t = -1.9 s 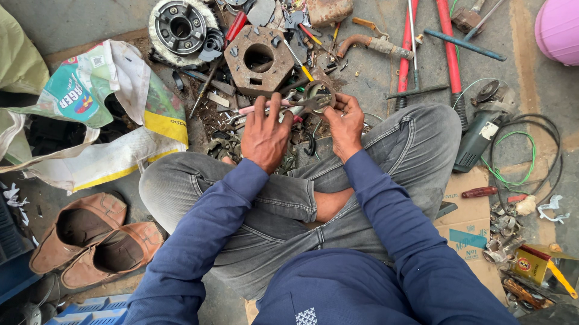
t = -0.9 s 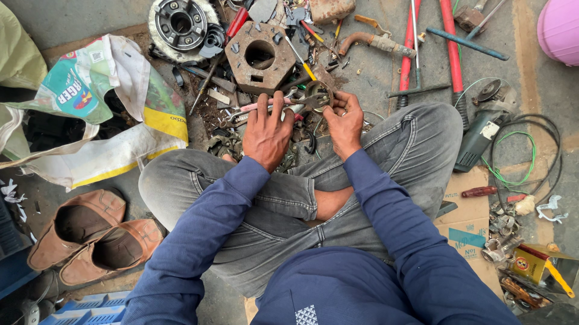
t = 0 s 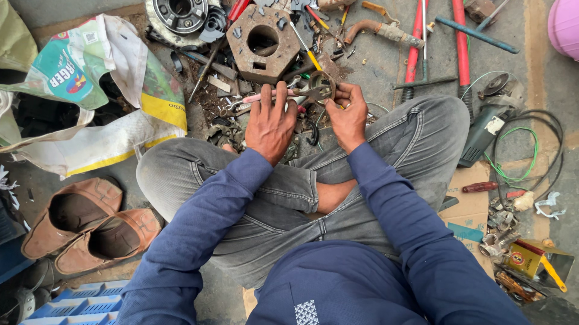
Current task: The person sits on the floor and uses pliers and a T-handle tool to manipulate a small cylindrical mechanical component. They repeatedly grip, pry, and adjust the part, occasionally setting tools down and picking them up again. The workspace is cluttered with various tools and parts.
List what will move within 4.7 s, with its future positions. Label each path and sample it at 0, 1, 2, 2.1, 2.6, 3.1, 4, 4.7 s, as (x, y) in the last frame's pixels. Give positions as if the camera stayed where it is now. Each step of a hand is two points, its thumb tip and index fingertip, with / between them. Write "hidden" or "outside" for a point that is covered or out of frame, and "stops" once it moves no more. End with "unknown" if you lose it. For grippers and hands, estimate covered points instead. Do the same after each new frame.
red-handled pliers: (297, 97) (294, 103) (288, 101) (293, 99) (290, 97) (292, 95) (289, 80) (297, 91)
small round metal component: (323, 88) (325, 92) (321, 79) (324, 76) (319, 75) (320, 73) (319, 55) (333, 61)
teal-handled pliers: hidden hidden outside outside outside outside (383, 51) (359, 99)
left hand: (289, 116)/(286, 100) (292, 111)/(275, 95) (283, 110)/(276, 101) (286, 106)/(279, 99) (288, 99)/(281, 92) (287, 98)/(282, 87) (280, 89)/(274, 78) (277, 93)/(273, 74)
right hand: (326, 100)/(337, 86) (323, 103)/(335, 90) (379, 37)/(378, 35) (385, 10)/(381, 13) outside outside (386, 68)/(363, 65) (357, 114)/(359, 110)

